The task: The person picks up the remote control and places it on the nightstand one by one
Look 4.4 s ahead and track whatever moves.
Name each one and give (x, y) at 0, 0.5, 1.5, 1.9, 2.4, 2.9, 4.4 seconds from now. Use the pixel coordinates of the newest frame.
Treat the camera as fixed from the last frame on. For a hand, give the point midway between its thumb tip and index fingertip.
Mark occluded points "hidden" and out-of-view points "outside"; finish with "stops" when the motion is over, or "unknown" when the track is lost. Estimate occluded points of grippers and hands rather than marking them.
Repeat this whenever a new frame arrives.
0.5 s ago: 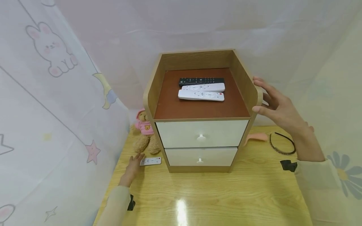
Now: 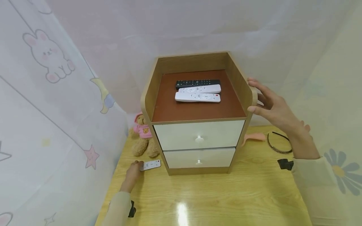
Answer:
white remote control: (148, 166) (146, 170) (145, 171) (153, 171) (181, 152) (197, 118) hidden
left hand: (137, 167) (134, 173) (134, 176) (141, 176) (164, 157) (180, 123) unknown

